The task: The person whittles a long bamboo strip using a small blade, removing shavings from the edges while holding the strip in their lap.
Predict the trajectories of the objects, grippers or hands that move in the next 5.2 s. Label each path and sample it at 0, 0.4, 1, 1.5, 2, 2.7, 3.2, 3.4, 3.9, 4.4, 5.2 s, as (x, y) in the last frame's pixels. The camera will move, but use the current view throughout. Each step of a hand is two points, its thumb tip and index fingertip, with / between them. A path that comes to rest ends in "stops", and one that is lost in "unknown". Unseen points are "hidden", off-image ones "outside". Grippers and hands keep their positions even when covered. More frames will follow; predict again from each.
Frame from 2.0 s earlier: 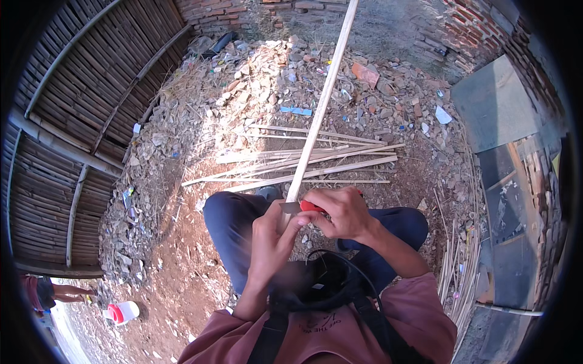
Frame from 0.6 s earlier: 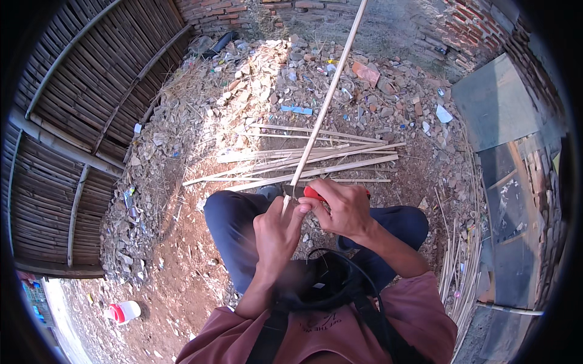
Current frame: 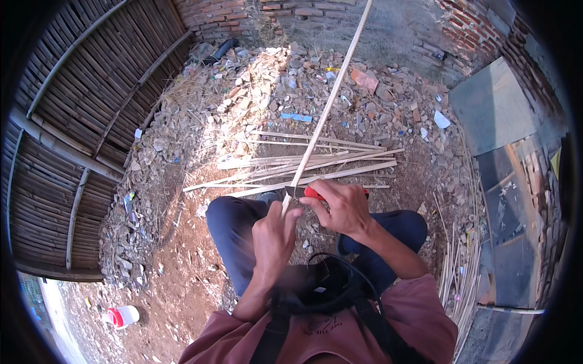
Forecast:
long pale bamboo strip: (318, 130) (319, 136) (314, 156) (327, 137) (324, 136) (325, 137) (315, 133) (319, 134) stops
red-handled utility knife: (314, 193) (321, 182) (374, 138) (316, 217) (316, 216) (315, 210) (313, 211) (314, 212) (311, 211) stops
left hand: (300, 206)/(285, 218) (298, 212)/(284, 224) (296, 231)/(280, 230) (320, 233)/(298, 217) (317, 225)/(297, 218) (308, 218)/(293, 226) (312, 220)/(293, 223) (310, 222)/(290, 228) (306, 217)/(294, 224) (306, 216)/(296, 223) (301, 216)/(296, 219)
right hand: (302, 201)/(314, 194) (317, 178)/(326, 174) (370, 141)/(362, 143) (307, 227)/(315, 216) (308, 223)/(314, 215) (304, 218)/(313, 211) (304, 220)/(311, 210) (305, 221)/(312, 212) (302, 217)/(310, 211) (303, 217)/(311, 207) (298, 218)/(311, 211)

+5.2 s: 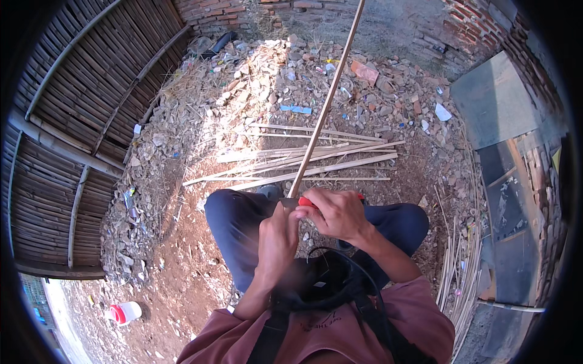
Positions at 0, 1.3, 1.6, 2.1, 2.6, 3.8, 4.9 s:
long pale bamboo strip: (320, 125) (324, 125) (315, 123) (315, 123) (319, 123) (324, 157) (317, 126)
red-handled utility knife: (308, 202) (316, 202) (313, 204) (311, 203) (310, 202) (358, 162) (309, 208)
left hand: (300, 209)/(295, 211) (317, 220)/(295, 211) (320, 223)/(292, 214) (315, 214)/(294, 209) (312, 212)/(293, 213) (310, 227)/(283, 235) (306, 212)/(293, 216)
right hand: (297, 211)/(310, 203) (304, 215)/(310, 200) (302, 218)/(309, 202) (306, 214)/(308, 202) (304, 212)/(309, 202) (345, 165)/(346, 167) (299, 217)/(311, 208)

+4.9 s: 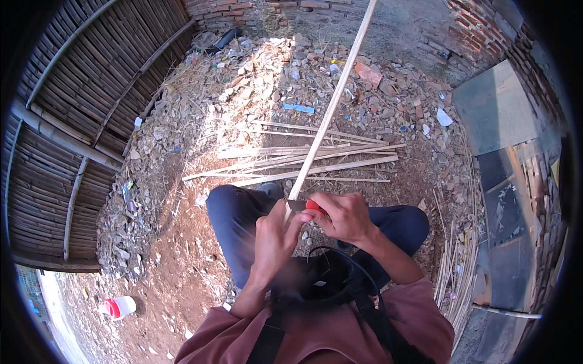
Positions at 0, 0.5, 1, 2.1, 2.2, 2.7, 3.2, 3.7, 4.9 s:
red-handled utility knife: (313, 206) (314, 199) (317, 192) (318, 207) (317, 206) (315, 203) (316, 198) (321, 186) (321, 209)
left hand: (310, 210)/(296, 213) (307, 205)/(298, 210) (309, 205)/(288, 221) (318, 220)/(294, 220) (316, 217)/(292, 220) (309, 209)/(290, 219) (309, 204)/(297, 205) (304, 202)/(291, 210) (315, 219)/(289, 228)
right hand: (303, 215)/(315, 206) (301, 210)/(315, 201) (307, 195)/(319, 188) (307, 219)/(321, 208) (306, 218)/(318, 207) (304, 214)/(318, 205) (302, 206)/(318, 199) (312, 190)/(325, 186) (309, 220)/(321, 210)

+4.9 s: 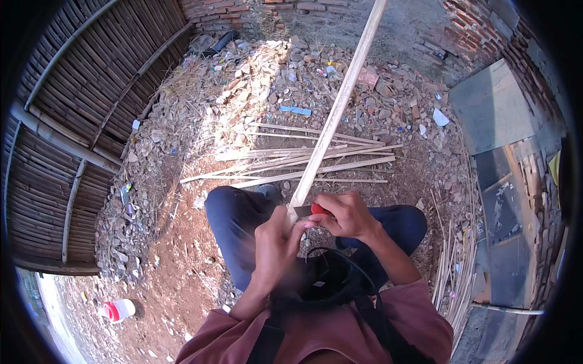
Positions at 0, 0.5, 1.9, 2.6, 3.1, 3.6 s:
long pale bamboo strip: (330, 129) (329, 130) (322, 146) (316, 151) (326, 135) (322, 131)
red-handled utility knife: (319, 209) (316, 204) (350, 144) (369, 156) (311, 216) (310, 212)
left hand: (313, 219)/(287, 228) (309, 211)/(286, 223) (295, 219)/(283, 230) (288, 228)/(270, 240) (314, 229)/(284, 231) (307, 219)/(285, 226)
right hand: (307, 220)/(319, 209) (304, 214)/(318, 207) (339, 146)/(346, 147) (363, 159)/(363, 158) (303, 225)/(308, 213) (302, 220)/(308, 210)

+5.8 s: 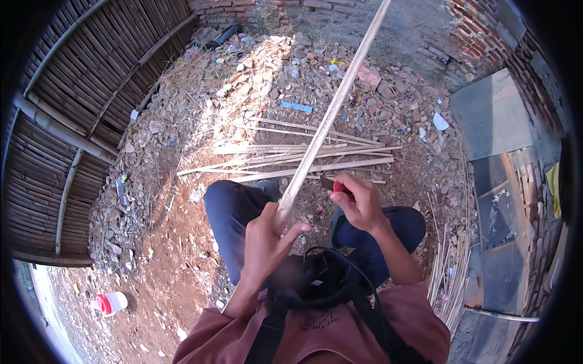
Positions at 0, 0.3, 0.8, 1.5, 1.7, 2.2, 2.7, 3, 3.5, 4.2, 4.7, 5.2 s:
long pale bamboo strip: (321, 135) (323, 129) (323, 128) (324, 124) (322, 125) (326, 128) (321, 134) (326, 159) (341, 131) (361, 137) (328, 122) (324, 119)
red-handled utility knife: (339, 187) (313, 208) (310, 207) (309, 204) (310, 205) (310, 199) (311, 192) (361, 142) (372, 141) (371, 154) (342, 170) (317, 193)
left hand: (311, 225)/(282, 221) (312, 220)/(287, 221) (307, 215)/(290, 218) (306, 213)/(302, 211) (307, 214)/(302, 211) (302, 204)/(293, 210) (302, 202)/(285, 209) (299, 218)/(282, 231) (277, 203)/(288, 239) (299, 200)/(312, 236) (312, 201)/(315, 205) (313, 201)/(300, 204)
right hand: (329, 195)/(334, 188) (302, 218)/(310, 207) (301, 217)/(308, 206) (302, 210)/(308, 201) (301, 214)/(309, 204) (298, 209)/(311, 202) (301, 199)/(310, 194) (353, 140)/(357, 143) (359, 138)/(352, 125) (355, 155)/(342, 145) (339, 170)/(338, 164) (310, 203)/(314, 190)

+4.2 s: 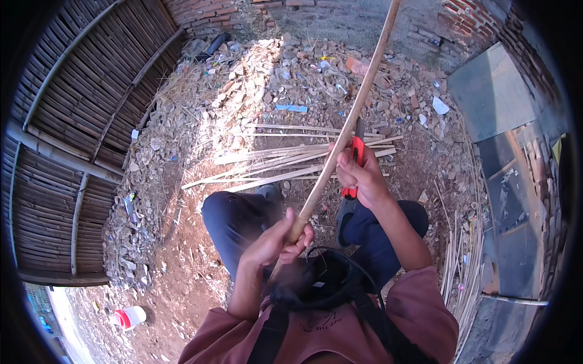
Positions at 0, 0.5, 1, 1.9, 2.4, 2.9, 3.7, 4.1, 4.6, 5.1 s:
long pale bamboo strip: (344, 136) (309, 125) (306, 123) (310, 126) (306, 123) (307, 125) (308, 124) (312, 132) (308, 137) (317, 152)
red-handled utility knife: (357, 153) (328, 173) (306, 198) (306, 192) (304, 200) (303, 196) (304, 198) (303, 193) (305, 186) (353, 139)
left hand: (289, 206)/(307, 241) (300, 207)/(306, 210) (302, 207)/(291, 211) (298, 199)/(283, 216) (302, 204)/(284, 219) (298, 204)/(285, 217) (299, 205)/(288, 216) (295, 201)/(286, 212) (296, 198)/(282, 211) (301, 214)/(285, 225)
right hand: (339, 156)/(326, 147) (324, 173)/(324, 167) (299, 209)/(303, 195) (295, 203)/(304, 192) (298, 208)/(301, 197) (295, 207)/(302, 196) (297, 206)/(303, 197) (293, 204)/(303, 196) (295, 195)/(305, 188) (342, 143)/(346, 142)

